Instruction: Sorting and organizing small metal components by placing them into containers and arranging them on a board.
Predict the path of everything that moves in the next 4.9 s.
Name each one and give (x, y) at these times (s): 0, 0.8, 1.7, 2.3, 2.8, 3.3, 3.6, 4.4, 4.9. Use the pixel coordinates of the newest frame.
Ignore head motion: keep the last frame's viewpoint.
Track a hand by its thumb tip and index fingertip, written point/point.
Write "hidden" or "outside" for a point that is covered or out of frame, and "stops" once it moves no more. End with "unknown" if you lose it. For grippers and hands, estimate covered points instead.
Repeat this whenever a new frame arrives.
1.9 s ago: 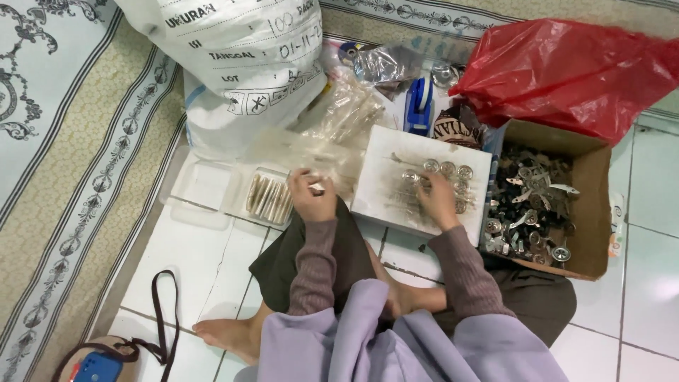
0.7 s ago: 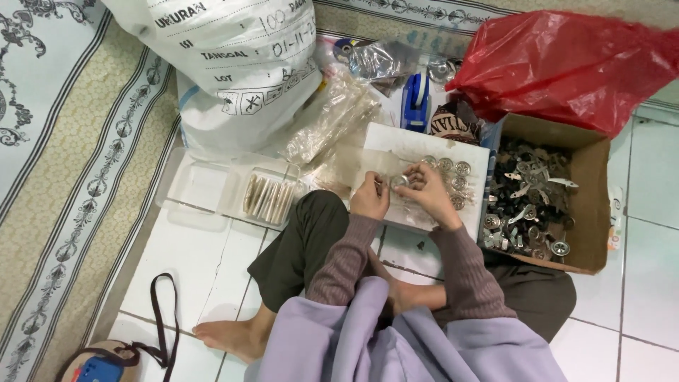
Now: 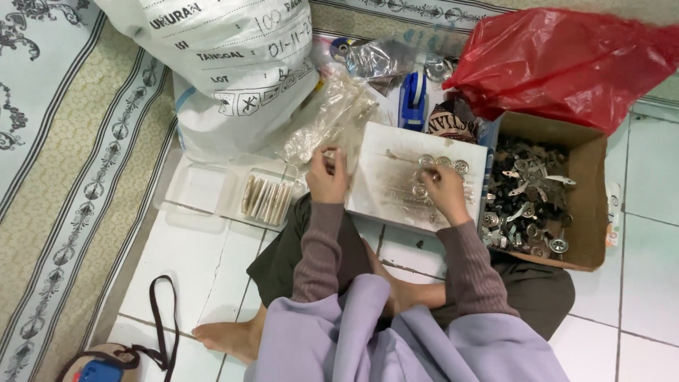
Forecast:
clear plastic bag: (342, 149) (400, 170) (362, 141) (401, 173) (378, 137) (398, 142) (402, 171) (380, 136) (406, 179)
round metal disc: (421, 176) (447, 186) hidden hidden hidden hidden hidden hidden hidden
round metal disc: (426, 161) hidden (426, 163) (466, 165) (446, 160) hidden hidden hidden hidden
round metal disc: hidden hidden hidden hidden (425, 177) (426, 177) (471, 162) hidden hidden
left hand: (337, 153)/(334, 151) (430, 182)/(425, 179) (358, 136)/(357, 131) (433, 174)/(432, 171) (379, 144)/(378, 141) (411, 148)/(410, 145) (429, 166)/(427, 163) (382, 136)/(380, 131) (435, 176)/(433, 174)
right hand: (422, 175)/(424, 169) (442, 190)/(445, 184) (421, 171)/(433, 159) (470, 165)/(479, 160) (444, 158)/(444, 152) (420, 182)/(432, 174) (467, 161)/(480, 157) (432, 204)/(442, 195) (429, 203)/(443, 196)

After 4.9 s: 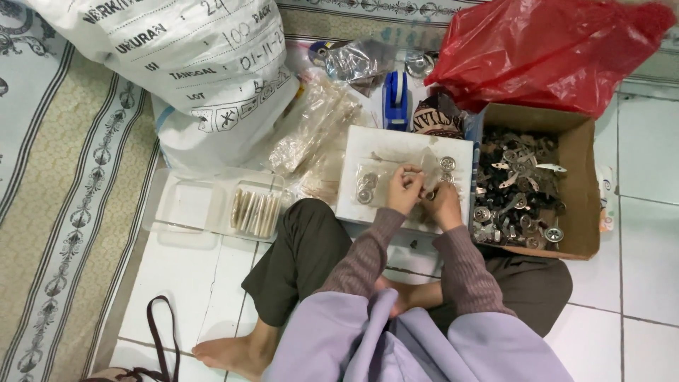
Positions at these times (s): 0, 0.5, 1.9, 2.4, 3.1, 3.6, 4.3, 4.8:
clear plastic bag: (393, 178) (393, 177) (392, 176) (388, 171) (401, 165) (392, 175) (380, 129) (411, 171)
round metal disc: (429, 193) (454, 170) hidden hidden hidden hidden hidden hidden
round metal disc: hidden hidden (460, 166) (431, 162) hidden hidden hidden hidden
round metal disc: (448, 163) (448, 163) (448, 163) hidden hidden hidden (449, 167) (467, 158)
left hand: (421, 173)/(419, 171) (415, 175)/(415, 172) (418, 171)/(417, 168) (401, 168)/(400, 167) (414, 159)/(412, 157) (424, 173)/(421, 168) (391, 137)/(390, 134) (432, 170)/(429, 167)
right hand: (418, 200)/(432, 192) (451, 167)/(462, 163) (458, 158)/(469, 163) (443, 146)/(447, 145) (431, 173)/(434, 164) (425, 167)/(435, 160) (441, 169)/(458, 165) (463, 155)/(470, 156)

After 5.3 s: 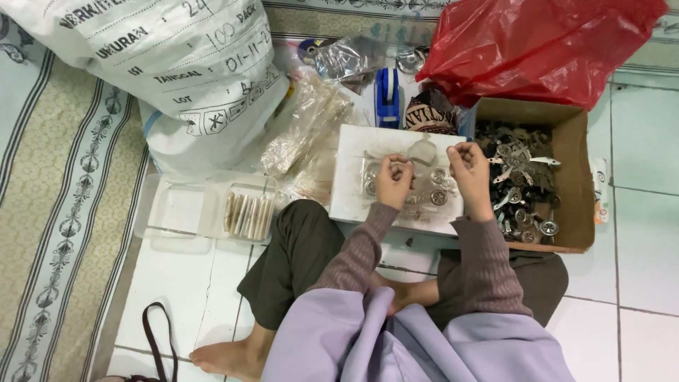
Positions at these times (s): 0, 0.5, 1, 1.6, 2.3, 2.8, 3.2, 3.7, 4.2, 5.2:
clear plastic bag: (401, 166) (363, 136) (387, 179) (390, 159) (397, 179) (396, 183) (391, 153) (458, 128) (513, 126) (451, 180)
round metal disc: (438, 197) (438, 197) (438, 197) (438, 197) (435, 196) (451, 169) hidden hidden hidden hidden
left hand: (409, 164)/(406, 162) (362, 140)/(357, 137) (430, 183)/(427, 180) (383, 157)/(380, 154) (423, 172)/(420, 168) (426, 174)/(423, 169) (378, 150)/(374, 148) (374, 158)/(370, 142) (417, 189)/(413, 181) (418, 196)/(419, 194)
right hand: (450, 148)/(453, 148) (432, 183)/(448, 176) (452, 166)/(457, 169) (448, 168)/(451, 165) (429, 205)/(440, 188) (444, 172)/(456, 163) (424, 184)/(433, 156) (432, 169)/(418, 163) (461, 188)/(447, 168) (435, 198)/(427, 193)

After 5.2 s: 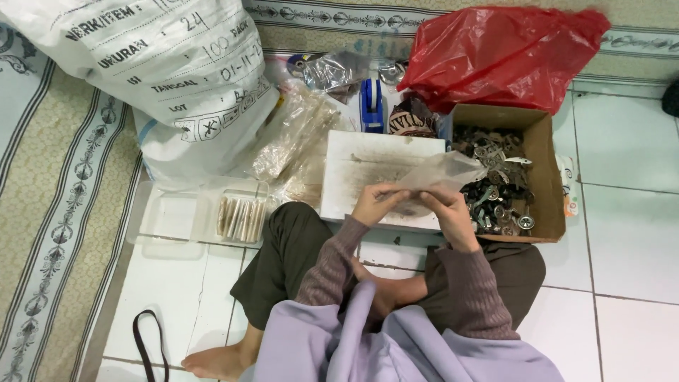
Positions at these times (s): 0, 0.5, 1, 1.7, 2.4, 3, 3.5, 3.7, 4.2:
clear plastic bag: (437, 177) (428, 189) (414, 197) (405, 186) (403, 190) stops
left hand: (407, 192)/(408, 192) (407, 188)/(409, 180) (401, 183)/(403, 180) (384, 173)/(387, 172) (382, 170)/(382, 168) (377, 180)/(387, 180) (387, 183)/(387, 178) (388, 183)/(389, 175) (378, 185)/(388, 184)
right hand: (423, 195)/(415, 190) (435, 188)/(428, 185) (440, 182)/(429, 183) (436, 183)/(430, 182) (429, 190)/(441, 163) (436, 190)/(425, 191) (431, 185)/(431, 167) (432, 182)/(429, 178) (431, 185)/(421, 185)

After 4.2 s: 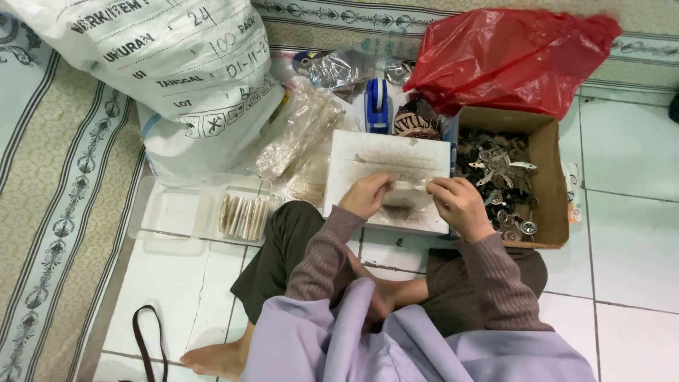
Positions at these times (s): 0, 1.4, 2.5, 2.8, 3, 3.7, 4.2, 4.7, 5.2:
clear plastic bag: (406, 196) (407, 199) (403, 198) (403, 199) (406, 199) (404, 195) (415, 206) (422, 204) (408, 213)
left hand: (384, 186)/(394, 185) (394, 194)/(393, 191) (389, 197)/(390, 191) (392, 198)/(392, 191) (390, 193)/(391, 189) (399, 190)/(399, 147) (404, 194)/(404, 161) (406, 213)/(416, 194) (401, 199)/(410, 205)
right hand: (437, 187)/(427, 187) (429, 194)/(425, 190) (418, 202)/(420, 184) (416, 198)/(414, 193) (424, 200)/(424, 193) (443, 185)/(417, 181) (428, 194)/(419, 179) (431, 191)/(426, 175) (439, 196)/(418, 193)

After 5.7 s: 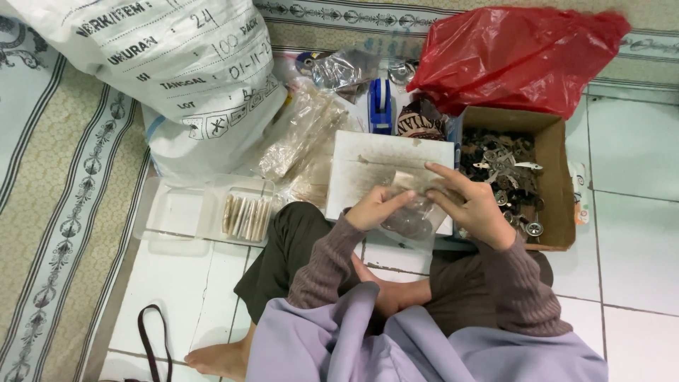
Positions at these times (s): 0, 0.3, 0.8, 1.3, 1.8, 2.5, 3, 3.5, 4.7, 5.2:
clear plastic bag: (412, 210) (409, 211) (405, 208) (415, 208) (407, 194) (402, 193) (393, 183) (397, 185) (400, 184) (404, 172)
left hand: (415, 193)/(404, 213) (412, 194)/(414, 203) (400, 197)/(411, 193) (399, 192)/(416, 178) (403, 192)/(399, 183) (401, 191)/(398, 178) (382, 189)/(368, 171) (381, 197)/(372, 180) (381, 197)/(371, 179) (374, 197)/(365, 181)
right hand: (430, 195)/(426, 164) (430, 185)/(419, 184) (425, 210)/(408, 199) (430, 189)/(433, 192) (421, 181)/(420, 184) (421, 180)/(416, 183) (387, 190)/(394, 190) (407, 190)/(424, 180) (410, 161)/(415, 139) (368, 205)/(367, 180)

